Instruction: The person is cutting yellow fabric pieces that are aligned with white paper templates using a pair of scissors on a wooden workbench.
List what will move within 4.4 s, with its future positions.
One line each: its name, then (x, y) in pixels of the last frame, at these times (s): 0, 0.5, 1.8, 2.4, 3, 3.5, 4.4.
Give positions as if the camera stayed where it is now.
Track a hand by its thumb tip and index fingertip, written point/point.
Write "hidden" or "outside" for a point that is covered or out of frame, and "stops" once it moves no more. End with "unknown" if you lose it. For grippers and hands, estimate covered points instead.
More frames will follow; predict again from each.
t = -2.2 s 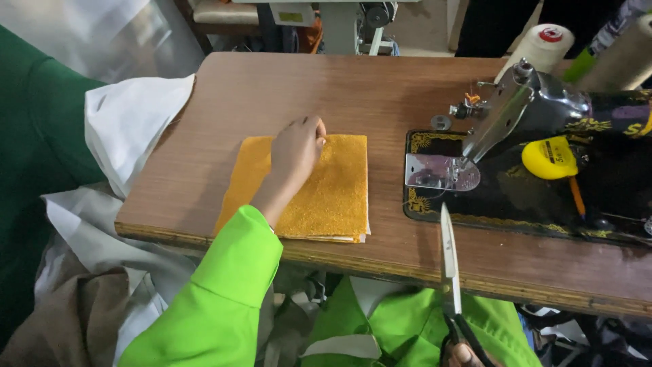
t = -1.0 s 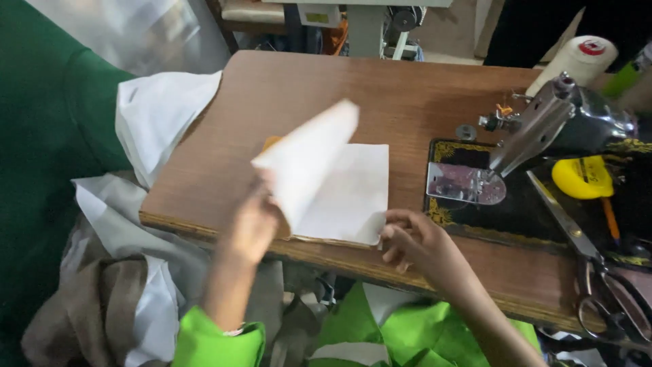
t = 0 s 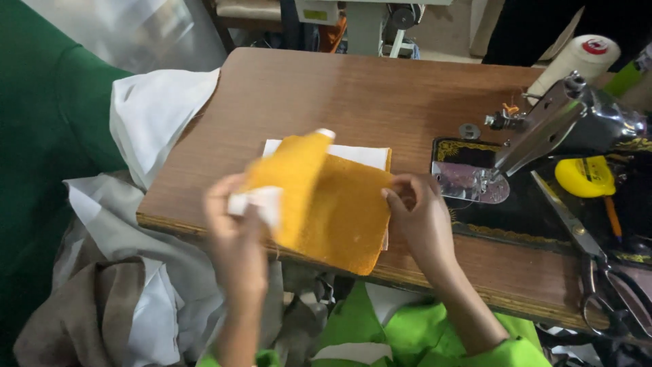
stack of yellow and white fabric pieces: (321, 202) (313, 197) (318, 193) (319, 195) (318, 187) (319, 192) (319, 186)
left hand: (255, 197)/(237, 180) (371, 243)/(338, 192) (313, 217)/(322, 193) (318, 199)/(321, 202) (320, 206)/(310, 190) (310, 211)/(329, 188) (337, 201)/(327, 196)
right hand: (387, 192)/(393, 184) (346, 190)/(347, 187) (362, 186)/(365, 171) (332, 190)/(333, 170) (323, 186)/(314, 171) (376, 197)/(391, 183) (354, 187)/(335, 185)

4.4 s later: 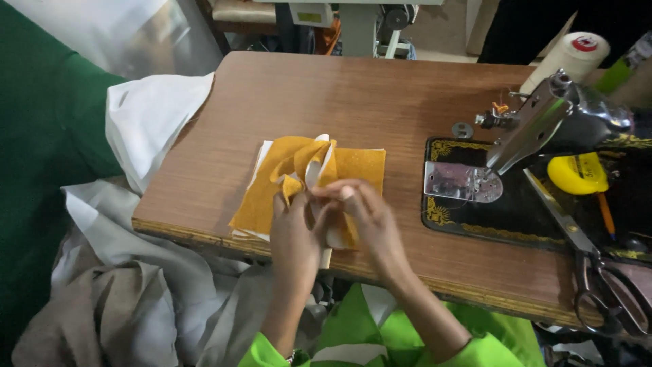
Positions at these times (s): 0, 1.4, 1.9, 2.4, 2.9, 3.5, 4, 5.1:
stack of yellow and white fabric pieces: (311, 187) (307, 189) (315, 192) (324, 195) (343, 133) (350, 170) (352, 182) (353, 190)
left hand: (329, 201)/(319, 197) (312, 194)/(315, 207) (369, 205)/(355, 162) (283, 179)/(251, 171) (278, 152)/(263, 124) (286, 162)/(284, 138) (298, 170)/(256, 130) (305, 232)/(305, 217)
right hand: (344, 187)/(325, 185) (352, 193)/(356, 178) (388, 188)/(383, 184) (351, 186)/(368, 207) (409, 148)/(412, 129) (406, 153)/(406, 140) (421, 153)/(435, 123) (409, 233)/(412, 228)

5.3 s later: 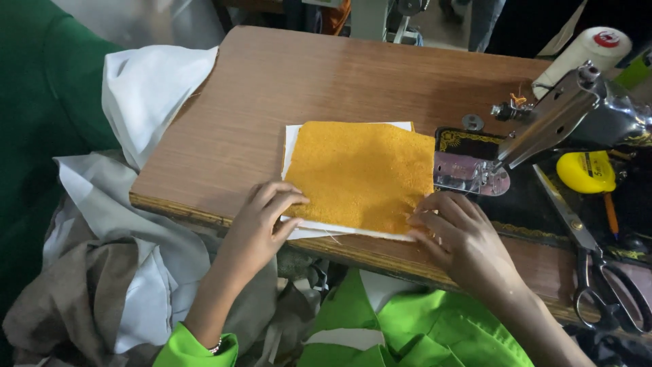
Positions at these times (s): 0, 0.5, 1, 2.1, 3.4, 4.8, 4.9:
stack of yellow and white fabric pieces: (358, 177) (358, 179) (360, 177) (362, 184) (366, 195) (367, 189) (368, 189)
left hand: (301, 218)/(304, 203) (301, 232)/(300, 214) (309, 207)/(311, 196) (297, 216)/(310, 207) (301, 222)/(308, 220) (339, 259)/(321, 216) (324, 240)/(323, 218)
right hand: (406, 236)/(417, 224) (420, 233)/(417, 226) (428, 179)/(427, 174) (417, 220)/(414, 214) (410, 266)/(410, 261) (444, 241)/(433, 231) (443, 240)/(432, 230)

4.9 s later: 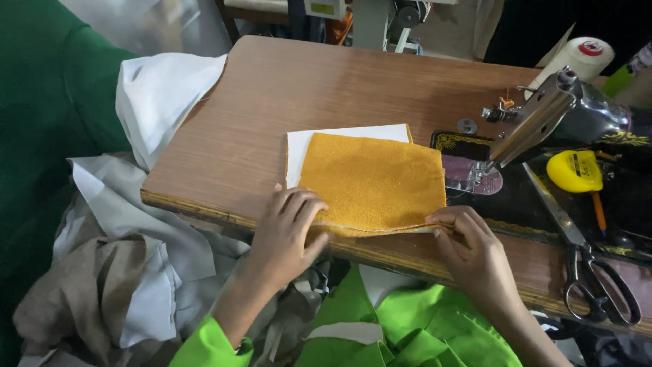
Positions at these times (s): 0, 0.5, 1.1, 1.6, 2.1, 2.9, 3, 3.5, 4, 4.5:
stack of yellow and white fabric pieces: (369, 185) (371, 186) (374, 191) (368, 192) (358, 144) (351, 175) (352, 175) (352, 172) (352, 171) (350, 165)
left hand: (326, 232)/(326, 211) (308, 228)/(315, 224) (309, 239)/(308, 240) (285, 205)/(288, 209) (254, 81)/(266, 48) (298, 217)/(304, 215) (297, 218)/(303, 215) (321, 225)/(326, 198) (322, 210)/(329, 197) (343, 212)/(355, 204)
right hand: (440, 232)/(429, 224) (438, 242)/(431, 233) (436, 250)/(437, 233) (462, 243)/(463, 228) (476, 91)/(479, 87) (405, 217)/(407, 202) (407, 218)/(409, 202) (408, 202)/(406, 192) (410, 208)/(405, 197) (356, 182)/(342, 177)

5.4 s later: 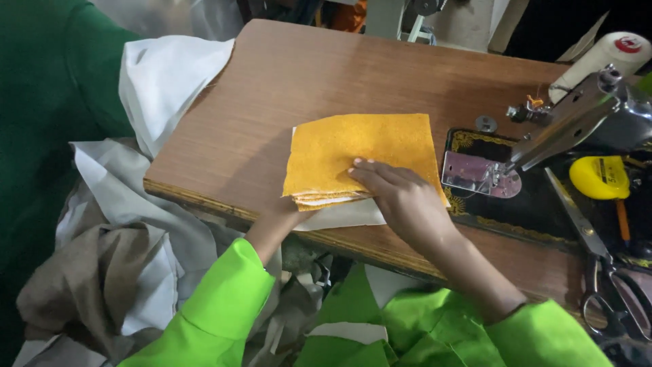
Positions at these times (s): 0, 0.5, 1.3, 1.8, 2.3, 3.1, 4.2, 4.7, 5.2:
stack of yellow and white fabric pieces: (362, 163) (364, 171) (366, 176) (351, 214) (407, 264) (378, 262) (389, 269) (381, 218) (401, 218)
left hand: (339, 166)/(342, 155) (293, 152)/(313, 132) (315, 175)/(286, 174) (313, 279)/(317, 239) (309, 221)/(314, 196) (350, 254)/(357, 236) (299, 255)/(320, 275) (316, 255)/(353, 240) (351, 298)/(366, 300)
right hand: (369, 184)/(349, 173) (368, 204)/(350, 192) (311, 264)/(322, 198) (396, 254)/(348, 226) (429, 256)/(415, 232) (398, 259)/(389, 250) (465, 236)/(433, 202) (417, 232)/(388, 207) (407, 217)/(397, 203)

